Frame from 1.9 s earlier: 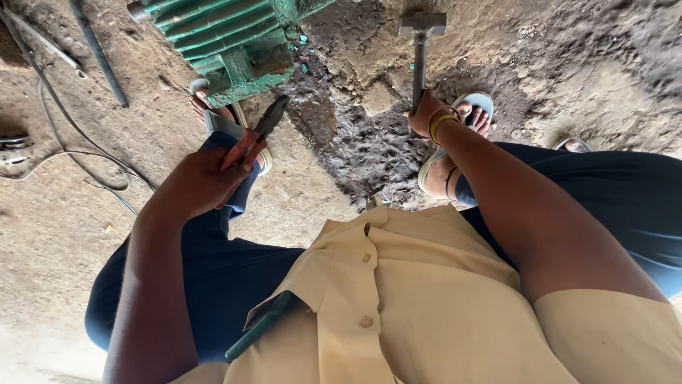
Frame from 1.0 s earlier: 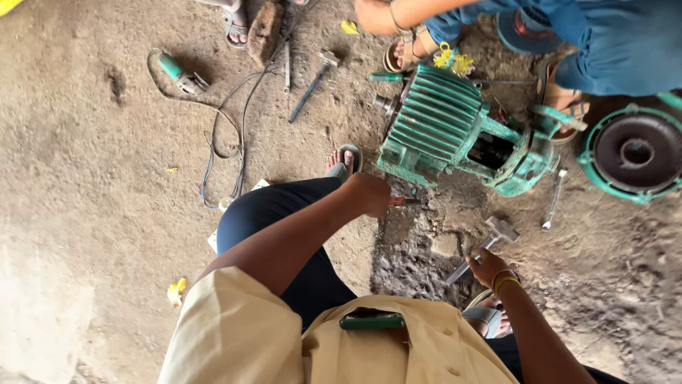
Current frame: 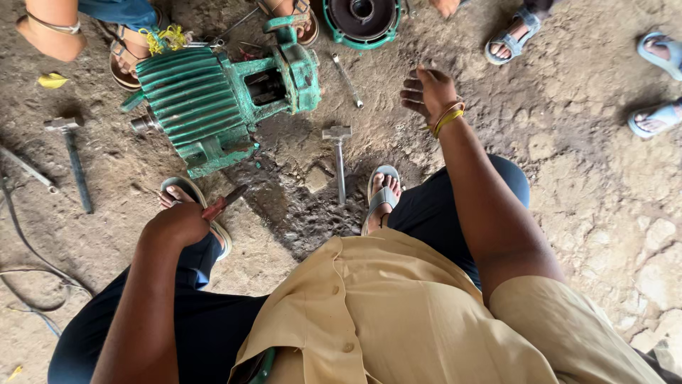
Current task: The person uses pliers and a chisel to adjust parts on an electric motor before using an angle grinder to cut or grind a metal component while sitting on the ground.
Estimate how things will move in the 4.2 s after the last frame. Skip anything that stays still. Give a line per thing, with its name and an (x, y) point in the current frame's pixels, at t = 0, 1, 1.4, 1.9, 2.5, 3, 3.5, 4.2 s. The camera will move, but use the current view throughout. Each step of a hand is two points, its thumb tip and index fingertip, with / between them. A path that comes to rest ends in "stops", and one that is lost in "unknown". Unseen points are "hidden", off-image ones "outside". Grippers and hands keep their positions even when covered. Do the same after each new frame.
red-handled pliers: (222, 204) (238, 178) (243, 171) (241, 163) (237, 157) (239, 159) (253, 169) (265, 178)
steel chisel: hidden (397, 81) (342, 99) (300, 123) (275, 129) (282, 134) (301, 148) (313, 164)
left hand: (199, 223)/(190, 220) (233, 207)/(225, 221) (239, 207)/(241, 194) (241, 206)/(242, 176) (239, 197)/(239, 170) (238, 204)/(234, 177) (258, 202)/(255, 172) (268, 210)/(261, 176)
right hand: (420, 67)/(409, 74) (410, 37)/(393, 45) (351, 79)/(350, 62) (324, 116)/(313, 113) (330, 111)/(295, 117) (323, 137)/(298, 129) (308, 141)/(296, 133) (310, 163)/(312, 166)

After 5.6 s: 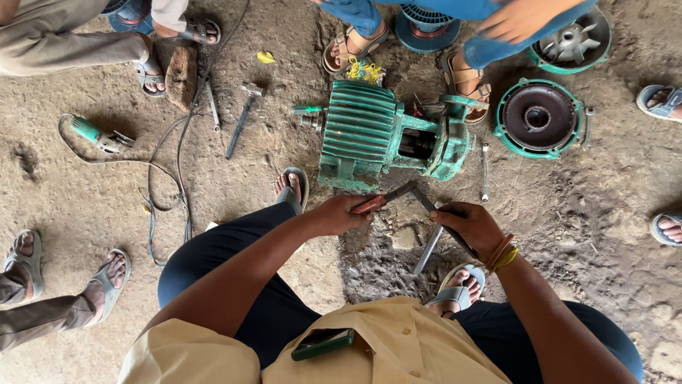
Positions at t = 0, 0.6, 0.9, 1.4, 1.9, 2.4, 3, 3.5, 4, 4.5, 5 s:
red-handled pliers: (379, 201) (377, 197) (369, 188) (373, 185) (373, 184) (372, 185) (370, 184) (363, 188) (358, 192) (362, 198) (377, 198)
steel chisel: (439, 217) (459, 213) (489, 190) (519, 194) (535, 218) (549, 225) (521, 196) (490, 190) (487, 189) (479, 191) (463, 189)
left hand: (371, 220)/(376, 196) (367, 218)/(374, 195) (364, 211)/(368, 186) (365, 207)/(367, 181) (363, 207)/(362, 184) (364, 207)/(363, 184) (360, 203)/(359, 188) (358, 206)/(358, 195) (349, 210)/(354, 190) (358, 210)/(353, 210) (371, 211)/(371, 211)
right hand: (433, 216)/(434, 216) (458, 219)/(467, 220) (496, 195)/(494, 185) (534, 196)/(522, 181) (555, 222)/(551, 205) (563, 232)/(571, 219) (527, 206)/(529, 188) (493, 188)/(494, 185) (487, 186)/(485, 189) (479, 186)/(480, 189) (472, 187)/(471, 190)

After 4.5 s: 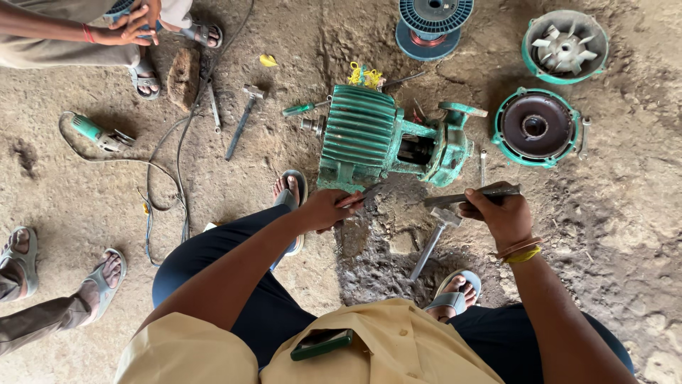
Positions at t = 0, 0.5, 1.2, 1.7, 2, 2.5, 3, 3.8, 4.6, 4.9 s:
red-handled pliers: (357, 198) (371, 199) (374, 196) (377, 203) (376, 207) (370, 210) (370, 203) (370, 209) (368, 204) (368, 196)
steel chisel: (472, 196) (457, 194) (467, 187) (461, 191) (454, 208) (446, 205) (440, 210) (448, 193) stops
left hand: (353, 210)/(348, 210) (366, 211)/(365, 212) (370, 214)/(373, 200) (368, 222)/(366, 209) (368, 224)/(363, 214) (362, 225)/(358, 219) (364, 214)/(361, 213) (366, 223)/(366, 217) (363, 231)/(365, 208) (348, 218)/(349, 212)
right hand: (472, 192)/(474, 194) (466, 192)/(464, 195) (475, 180)/(474, 182) (471, 184)/(468, 188) (447, 204)/(457, 207) (456, 201)/(456, 203) (443, 206)/(445, 207) (463, 188)/(455, 190) (465, 192)/(461, 189) (472, 184)/(468, 187)

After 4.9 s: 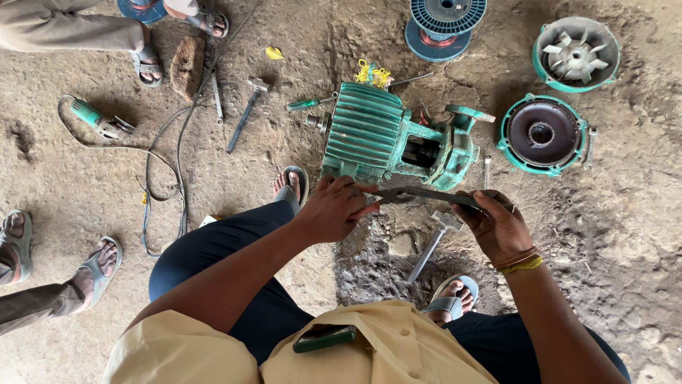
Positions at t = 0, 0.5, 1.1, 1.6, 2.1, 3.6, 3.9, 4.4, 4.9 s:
red-handled pliers: (375, 199) (381, 200) (392, 210) (408, 223) (414, 230) (338, 269) stops
steel chisel: (460, 199) (471, 199) (473, 212) (490, 222) (493, 230) (520, 228) (508, 224) (500, 220) (490, 222)
white power strip with bulb: (208, 221) (208, 221) (208, 221) (208, 221) (208, 221) (208, 221) (208, 221) (227, 252) (254, 213)
left hand: (353, 219)/(355, 213) (357, 216)/(360, 209) (388, 221)/(373, 215) (402, 233)/(384, 220) (408, 242)/(380, 229) (132, 260)/(138, 269) (225, 323)/(220, 332) (225, 279)/(205, 296) (263, 260)/(259, 264)
right hand: (481, 195)/(477, 197) (496, 194)/(495, 197) (507, 196)/(498, 205) (511, 198)/(505, 204) (513, 200)/(504, 205) (541, 193)/(527, 203) (523, 189)/(511, 202) (515, 190)/(503, 205) (500, 188)/(494, 206)

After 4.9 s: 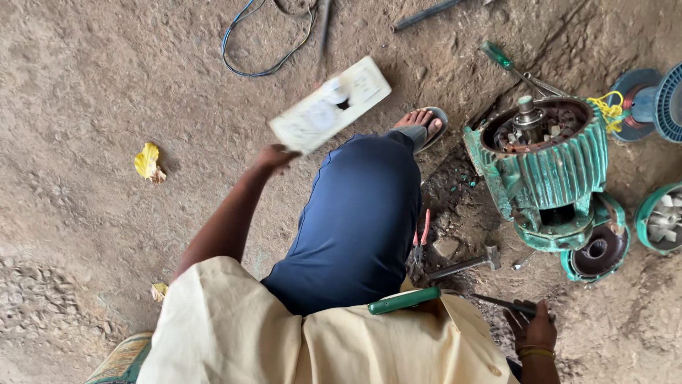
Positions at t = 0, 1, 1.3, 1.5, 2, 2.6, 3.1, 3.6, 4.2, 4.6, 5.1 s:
steel chisel: (511, 306) outside outside outside (530, 362) (561, 361) outside outside outside outside outside
white power strip with bulb: (330, 106) (339, 159) stops
green angle grinder: (288, 20) (288, 20) (288, 20) (288, 20) (288, 20) (288, 20) (288, 20) (288, 20) (288, 20) (288, 20) (240, 107)
grinder power cord: (293, 11) (293, 11) (258, 63) (253, 76) (263, 114) (254, 220) (375, 214) outside (46, 314) (243, 243) (245, 212)
left hand: (300, 155)/(286, 151) (266, 103)/(264, 61) (264, 96)/(264, 60) (261, 94)/(259, 81) (274, 133)/(266, 129) (292, 258)/(294, 255) (335, 209)/(340, 200) outside (160, 237)/(174, 221) (231, 72)/(231, 73) (246, 139)/(232, 135)
right hand: (549, 297)/(526, 299) (577, 376)/(553, 380) (582, 383)/outside (586, 380)/outside (580, 358)/(558, 358) (618, 366)/(586, 364) outside outside outside outside (627, 378)/(605, 372)

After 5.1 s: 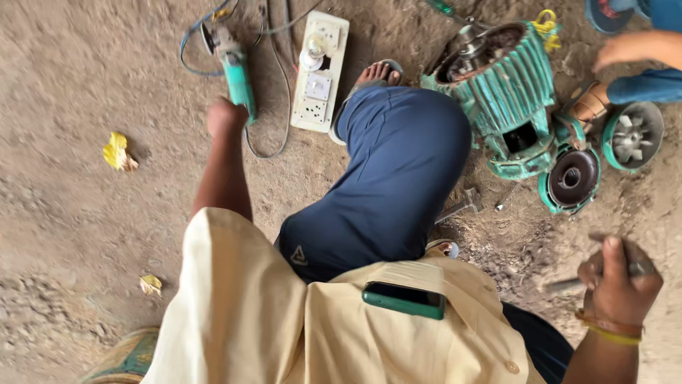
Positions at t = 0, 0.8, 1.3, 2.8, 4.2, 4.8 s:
steel chisel: (591, 278) (533, 283) (582, 269) hidden hidden hidden
green angle grinder: (233, 73) (226, 64) (286, 17) (601, 263) (580, 262) (577, 257)
left hand: (242, 106)/(228, 105) (246, 81)/(239, 81) (295, 96)/(263, 48) (543, 270)/(580, 234) (508, 250)/(563, 232) (520, 259)/(564, 226)
right hand: (612, 239)/(594, 242) (597, 258)/(570, 256) (653, 287)/(627, 270) (616, 286)/(599, 242) (582, 263)/(562, 231) (579, 260)/(562, 233)

